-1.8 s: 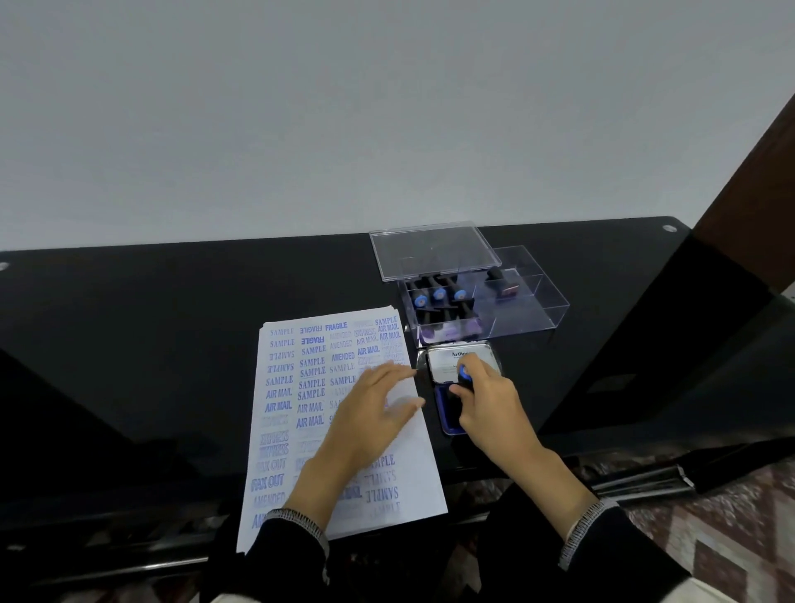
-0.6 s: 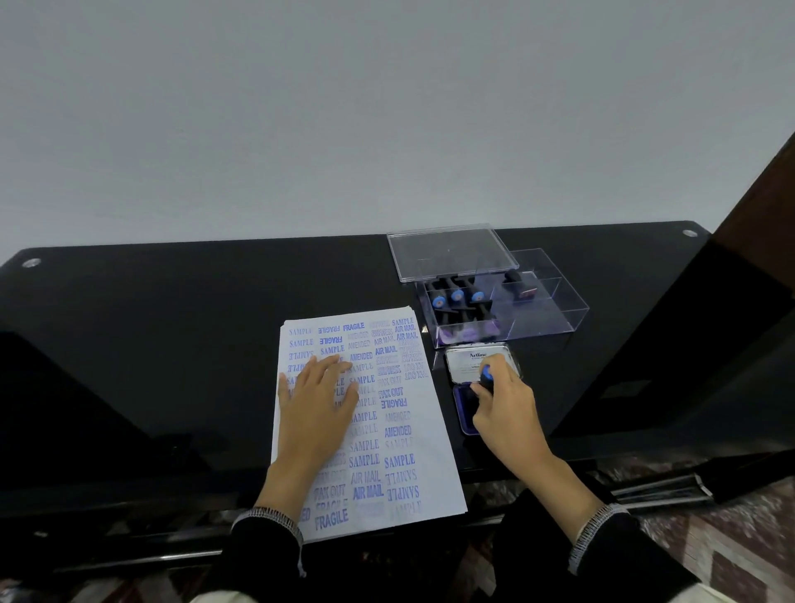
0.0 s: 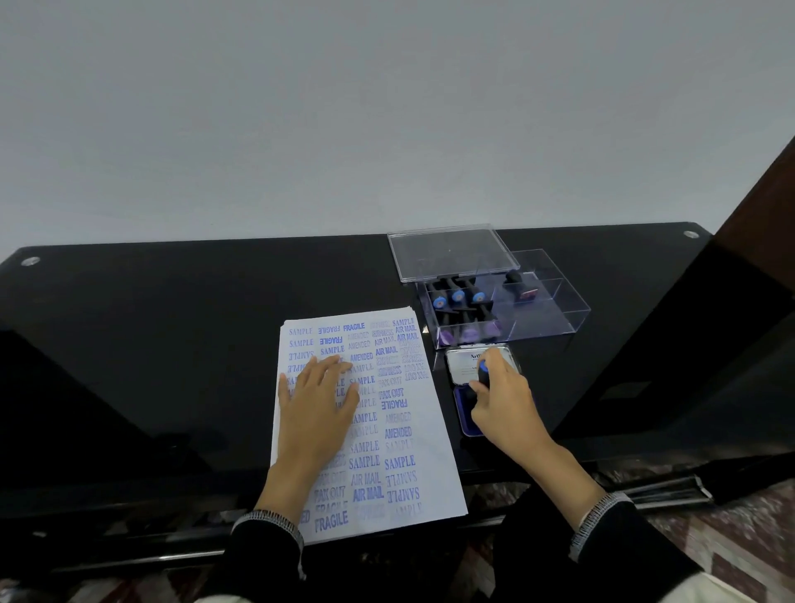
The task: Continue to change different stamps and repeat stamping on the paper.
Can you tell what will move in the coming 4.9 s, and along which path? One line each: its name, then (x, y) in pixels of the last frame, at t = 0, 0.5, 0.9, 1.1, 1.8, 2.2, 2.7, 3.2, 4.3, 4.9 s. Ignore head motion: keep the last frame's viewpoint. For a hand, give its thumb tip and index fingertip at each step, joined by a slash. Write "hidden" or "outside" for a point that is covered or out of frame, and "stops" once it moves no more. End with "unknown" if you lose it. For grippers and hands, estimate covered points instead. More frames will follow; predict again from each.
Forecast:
black rubber stamp with blue cap: (482, 377) (487, 393) (483, 377) (480, 372) (487, 388) (481, 375) (490, 384) (437, 365) (420, 372) (420, 366)
right hand: (483, 392)/(484, 381) (481, 400)/(484, 398) (484, 390)/(486, 381) (476, 383)/(478, 371) (479, 392)/(487, 395) (480, 387)/(484, 380) (476, 386)/(486, 390) (434, 360)/(431, 355) (413, 370)/(414, 360) (412, 362)/(414, 356)

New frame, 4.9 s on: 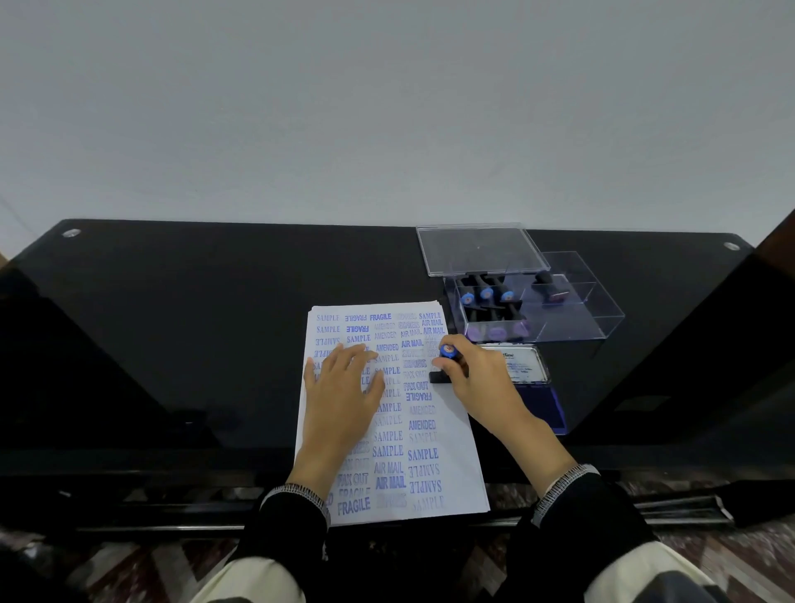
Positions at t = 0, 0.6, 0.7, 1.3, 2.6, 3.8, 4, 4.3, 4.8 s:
black rubber stamp with blue cap: (447, 361) (448, 367) (447, 362) (446, 363) (447, 369) (447, 365) (454, 358) (499, 360) (500, 360)
right hand: (440, 356)/(441, 350) (441, 365)/(442, 358) (441, 357)/(442, 356) (440, 358)/(442, 356) (441, 369)/(441, 357) (442, 362)/(441, 353) (450, 352)/(446, 350) (512, 347)/(504, 345) (509, 348)/(504, 342)

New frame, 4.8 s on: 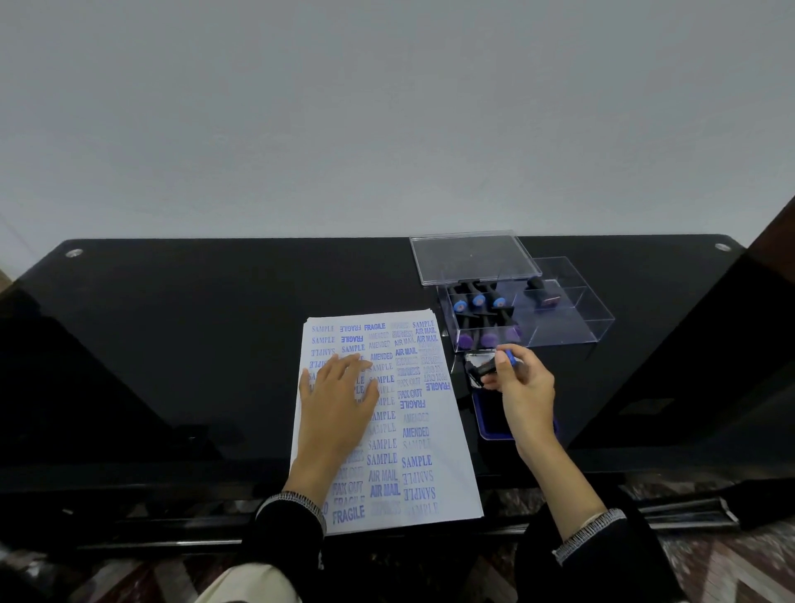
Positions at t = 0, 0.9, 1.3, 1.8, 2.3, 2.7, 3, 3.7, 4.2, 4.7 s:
black rubber stamp with blue cap: (491, 366) (546, 281) (526, 276) (522, 297) stops
black rubber stamp with blue cap: (542, 293) hidden hidden hidden (540, 262) (530, 300) (552, 367) (507, 388) stops
left hand: (372, 378)/(368, 361) (406, 362)/(412, 359) (406, 363)/(411, 358) (406, 363)/(410, 358) (408, 361)/(411, 357) (409, 376)/(422, 367) (484, 406)/(475, 372) (499, 438)/(479, 376) (347, 367)/(346, 345) (340, 374)/(323, 350)
right hand: (499, 354)/(494, 348) (546, 287)/(546, 274) (527, 279)/(516, 275) (536, 275)/(531, 283) (535, 268)/(552, 268) (518, 311)/(527, 297) (530, 372)/(539, 363) (494, 391)/(503, 381) (498, 397)/(501, 387) (502, 396)/(504, 387)

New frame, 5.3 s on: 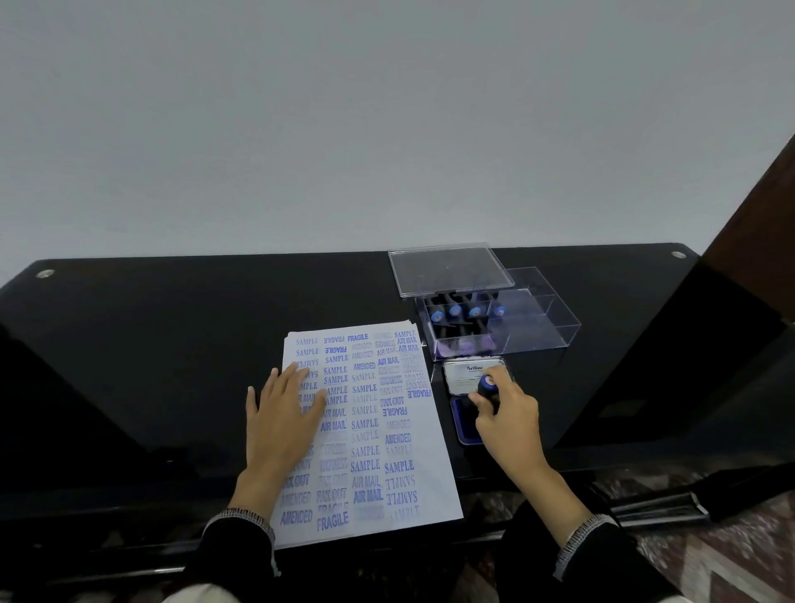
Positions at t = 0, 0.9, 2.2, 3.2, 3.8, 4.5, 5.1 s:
black rubber stamp with blue cap: (486, 390) (430, 374) (419, 390) (450, 372) (510, 387) (523, 406) (533, 405)
left hand: (322, 387)/(303, 363) (322, 385)/(305, 365) (322, 385)/(304, 364) (322, 386)/(304, 365) (321, 386)/(305, 366) (464, 431)/(452, 384) (466, 431)/(454, 387)
right hand: (479, 399)/(479, 388) (420, 380)/(428, 372) (415, 395)/(421, 389) (435, 374)/(445, 374) (500, 376)/(496, 381) (513, 403)/(517, 401) (525, 395)/(527, 399)

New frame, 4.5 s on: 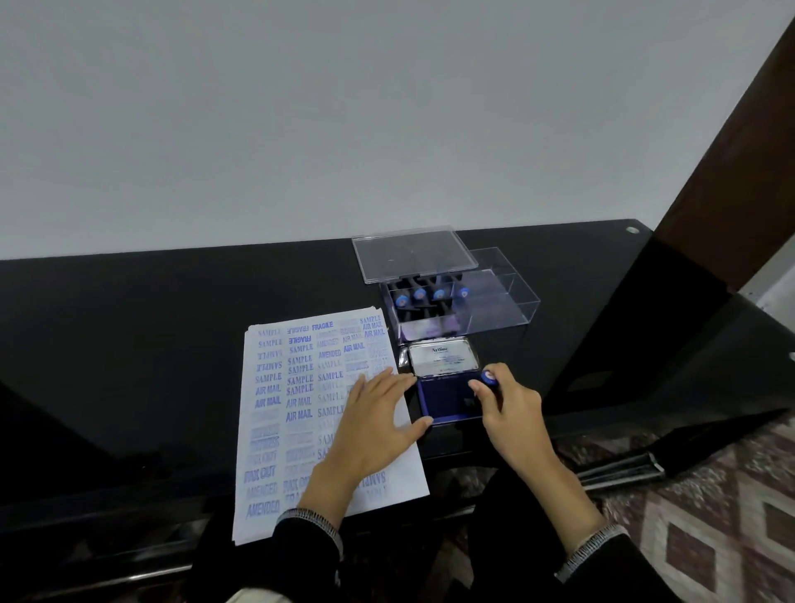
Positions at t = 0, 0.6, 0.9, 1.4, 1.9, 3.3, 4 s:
left hand: (429, 412)/(416, 367) (430, 412)/(418, 370) (431, 414)/(418, 371) (431, 414)/(417, 371) (433, 416)/(417, 371) (431, 413)/(417, 371) (292, 380)/(283, 358)

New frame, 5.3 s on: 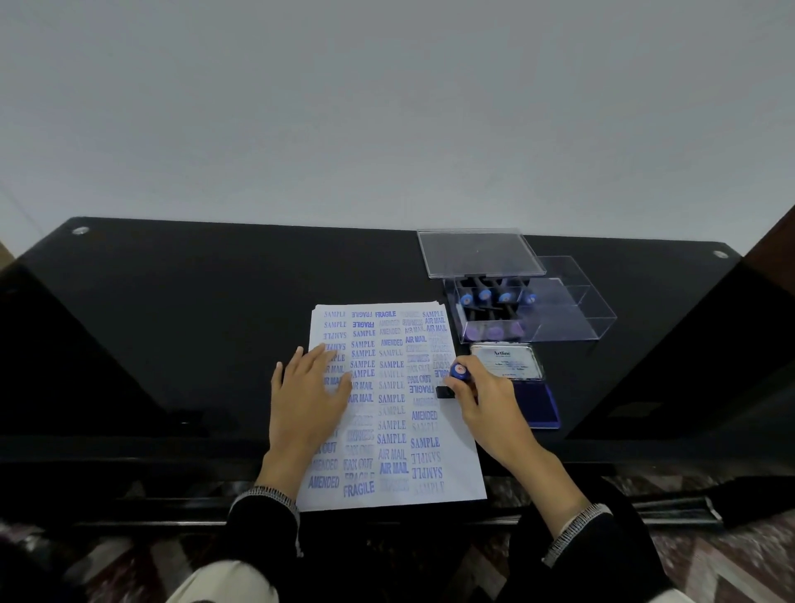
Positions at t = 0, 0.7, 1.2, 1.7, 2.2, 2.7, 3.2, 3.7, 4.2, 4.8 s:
black rubber stamp with blue cap: (455, 379) (453, 382) (451, 379) (452, 383) (452, 383) (452, 381) (452, 379) (458, 375) (509, 363) (471, 368)
left hand: (347, 371)/(331, 345) (347, 370)/(330, 345) (347, 370)/(330, 345) (346, 372)/(330, 346) (346, 372)/(330, 346) (346, 371)/(330, 346) (346, 371)/(331, 347) (346, 371)/(330, 345) (346, 372)/(330, 347) (347, 371)/(346, 360)
right hand: (450, 375)/(450, 371) (447, 379)/(450, 374) (446, 379)/(450, 377) (448, 384)/(449, 379) (448, 383)/(450, 377) (447, 381)/(449, 378) (448, 379)/(449, 376) (455, 371)/(456, 374) (524, 356)/(509, 350) (463, 372)/(462, 356)

